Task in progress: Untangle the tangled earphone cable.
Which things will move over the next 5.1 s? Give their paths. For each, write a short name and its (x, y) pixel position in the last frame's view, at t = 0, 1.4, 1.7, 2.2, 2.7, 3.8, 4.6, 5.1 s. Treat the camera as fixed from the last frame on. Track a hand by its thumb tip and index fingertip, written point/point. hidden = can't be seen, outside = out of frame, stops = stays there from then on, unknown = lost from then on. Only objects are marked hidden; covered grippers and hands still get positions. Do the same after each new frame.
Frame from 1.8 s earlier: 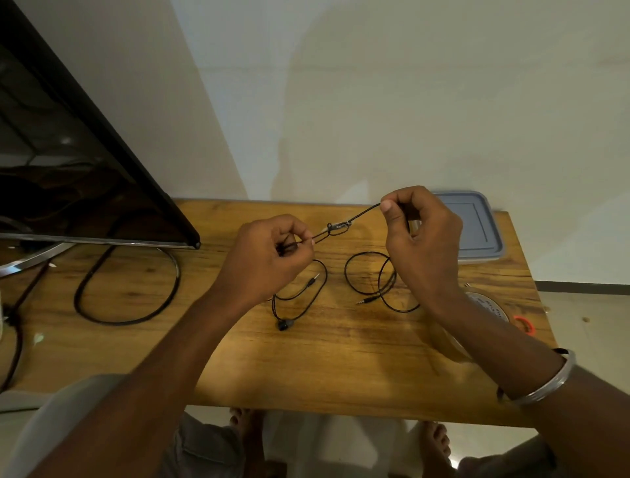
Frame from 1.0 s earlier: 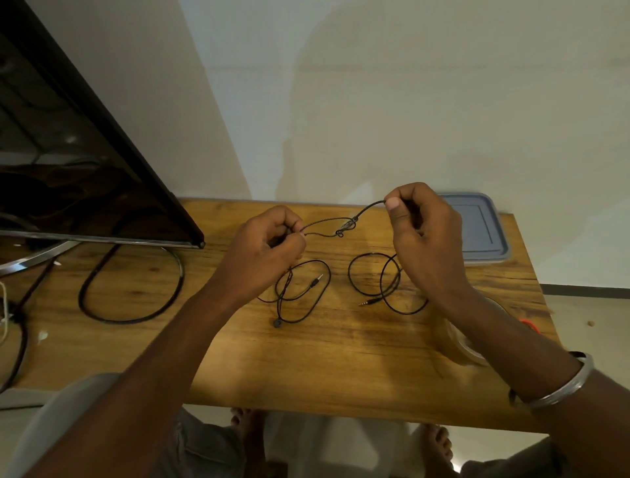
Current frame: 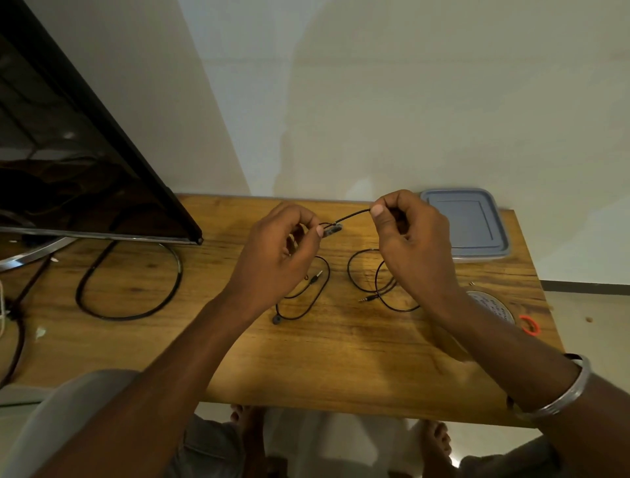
black earphone cable: (332, 229) (334, 252) (327, 233) (329, 235) (329, 232) (325, 241) (333, 228) (350, 200)
left hand: (318, 228)/(320, 233) (318, 242)/(330, 232) (346, 250)/(333, 215) (316, 241)/(325, 238) (317, 222)/(312, 222) (316, 212)/(328, 227) (332, 240)/(322, 238) (294, 206)/(277, 221)
right hand: (376, 203)/(371, 212) (350, 222)/(349, 233) (352, 220)/(348, 232) (345, 227)/(343, 235) (350, 224)/(348, 232) (358, 217)/(355, 225) (371, 202)/(368, 211) (405, 183)/(399, 189)

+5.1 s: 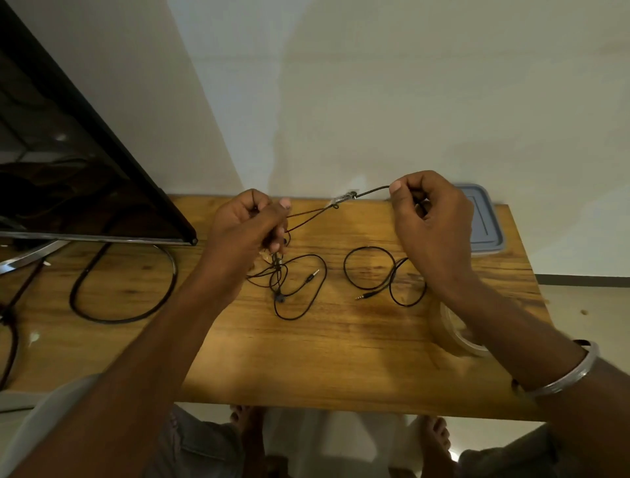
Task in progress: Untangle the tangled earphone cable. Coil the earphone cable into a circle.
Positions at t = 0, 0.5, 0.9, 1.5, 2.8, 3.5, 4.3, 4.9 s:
black earphone cable: (344, 198) (368, 187) (329, 235) (361, 231) (370, 195) (357, 202) (306, 262) (319, 257)
left hand: (288, 205)/(270, 220) (248, 207)/(242, 201) (338, 247)/(344, 237) (294, 216)/(304, 219) (307, 222)/(313, 242) (292, 215)/(302, 234) (297, 211)/(314, 217) (296, 221)/(306, 233)
right hand: (398, 179)/(393, 186) (428, 166)/(419, 176) (355, 206)/(355, 211) (390, 194)/(383, 187) (406, 179)/(393, 184) (400, 187)/(387, 194) (344, 222)/(334, 217) (316, 246)/(308, 268)

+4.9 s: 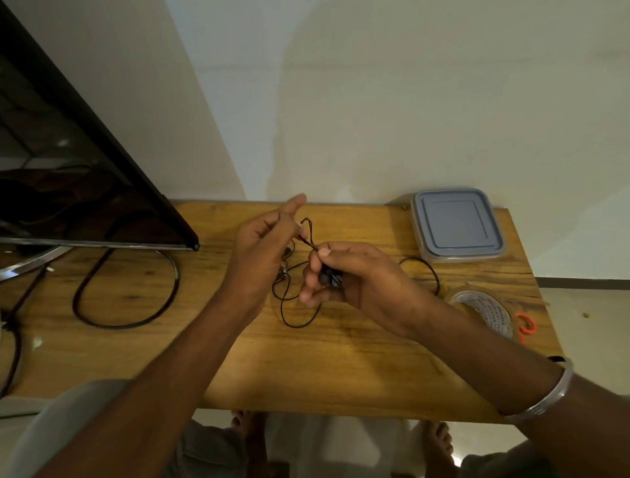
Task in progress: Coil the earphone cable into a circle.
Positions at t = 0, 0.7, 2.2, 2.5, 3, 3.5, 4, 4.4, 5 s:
black earphone cable: (321, 262) (357, 231) (366, 217) (351, 239) (342, 253) (336, 254) (361, 218) (360, 220) (339, 246)
left hand: (298, 226)/(307, 238) (330, 249)/(333, 274) (325, 252)/(344, 263) (327, 246)/(333, 261) (326, 243)/(328, 262) (325, 239)/(342, 229) (327, 250)/(346, 256) (328, 240)/(340, 260) (312, 219)/(316, 244)
right hand: (318, 251)/(310, 273) (372, 199)/(366, 219) (399, 187)/(403, 190) (359, 214)/(346, 225) (323, 254)/(332, 265) (336, 228)/(336, 250) (387, 186)/(383, 192) (356, 218)/(348, 230) (361, 216)/(365, 223)

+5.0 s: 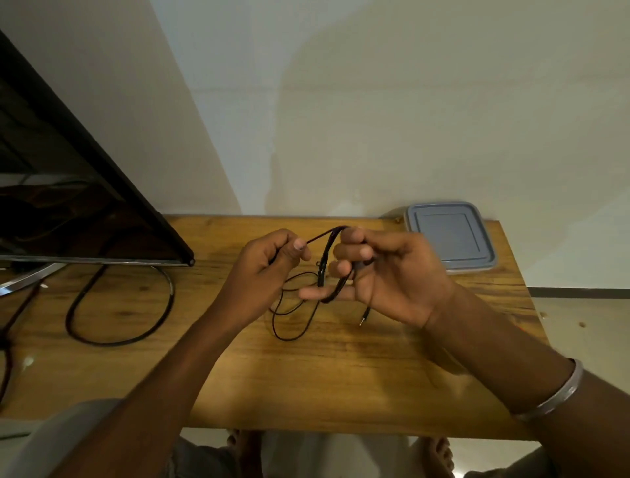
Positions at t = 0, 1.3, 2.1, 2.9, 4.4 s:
black earphone cable: (332, 262) (335, 259) (364, 234) (334, 286) (361, 316)
left hand: (305, 235)/(309, 259) (303, 242)/(304, 257) (331, 282)/(337, 294) (331, 257)/(307, 236) (350, 292)/(347, 306)
right hand: (353, 232)/(357, 239) (336, 243)/(329, 271) (364, 213)/(345, 234) (328, 260)/(336, 280) (342, 283)/(346, 298)

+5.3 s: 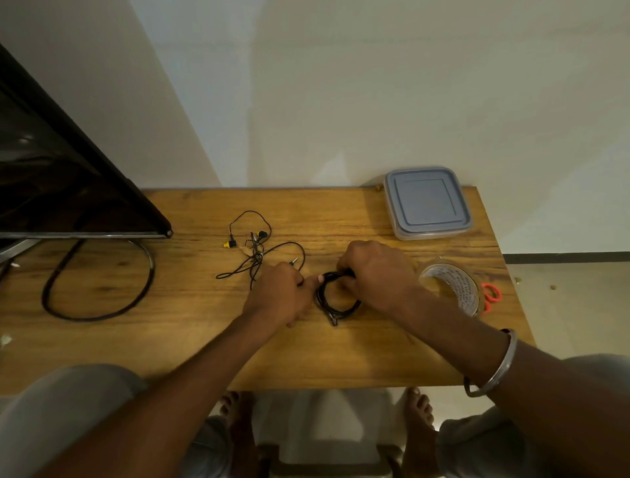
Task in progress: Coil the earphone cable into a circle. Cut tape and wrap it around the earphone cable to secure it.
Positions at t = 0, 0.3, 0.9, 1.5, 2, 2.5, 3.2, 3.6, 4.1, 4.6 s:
brown tape roll: (447, 292) (447, 292) (448, 297) (413, 272) (381, 241) (364, 220) (350, 220) (350, 222) (345, 221) (345, 221)
orange-handled scissors: (487, 295) (487, 295) (487, 295) (487, 295) (487, 295) (487, 295) (487, 295) (446, 288) (423, 282) (306, 268)
left hand: (322, 271)/(306, 302) (319, 259)/(308, 292) (342, 243)/(339, 273) (355, 240)/(357, 274) (332, 239)/(333, 240) (304, 217)/(304, 216) (301, 215)/(300, 216) (301, 213)/(299, 216) (296, 209)/(295, 211) (298, 207)/(298, 210)
right hand: (337, 271)/(339, 266) (333, 270)/(336, 256) (457, 290)/(478, 274) (419, 252)/(415, 237) (402, 228)/(402, 211) (385, 222)/(396, 214) (460, 259)/(458, 259) (452, 293)/(450, 275) (430, 298)/(427, 280) (311, 274)/(303, 284)

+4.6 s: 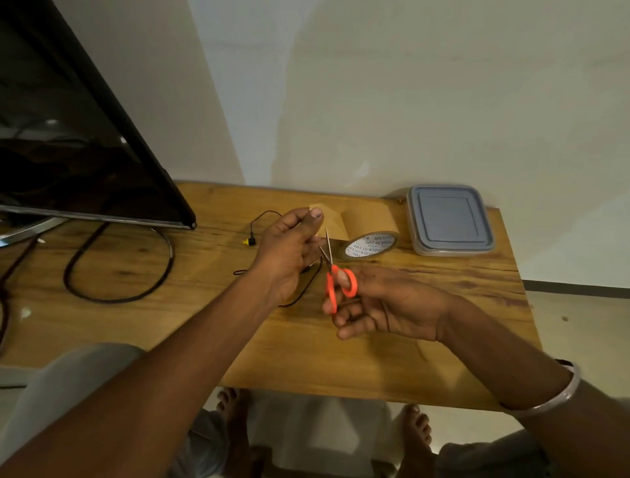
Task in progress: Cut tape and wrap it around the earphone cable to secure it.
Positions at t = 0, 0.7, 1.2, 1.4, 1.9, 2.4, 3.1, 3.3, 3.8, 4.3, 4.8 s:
brown tape roll: (369, 231) (368, 230) (369, 226) (366, 225) (366, 219) (366, 219) (365, 213) (380, 210) stops
orange-handled scissors: (336, 273) (320, 245) (318, 233) (321, 233) (345, 223) (405, 252) (407, 281) stops
piece of brown tape: hidden hidden hidden hidden (306, 215) (306, 210) (316, 209) (306, 213) (344, 236) (354, 250) (373, 226)
left hand: (322, 212)/(322, 215) (315, 215)/(314, 220) (319, 219)/(313, 222) (318, 218)/(313, 222) (302, 206)/(320, 212) (302, 197)/(333, 206) (318, 200)/(331, 209) (308, 204)/(311, 214) (346, 234)/(344, 235) (355, 248)/(354, 248) (327, 231)/(335, 252)
right hand: (334, 279)/(322, 289) (323, 261)/(319, 261) (326, 242)/(314, 251) (329, 250)/(319, 251) (352, 224)/(316, 259) (417, 282)/(403, 262) (358, 225)/(360, 224) (360, 232)/(368, 232) (343, 216)/(338, 226) (354, 234)/(350, 246) (375, 217)/(374, 228)

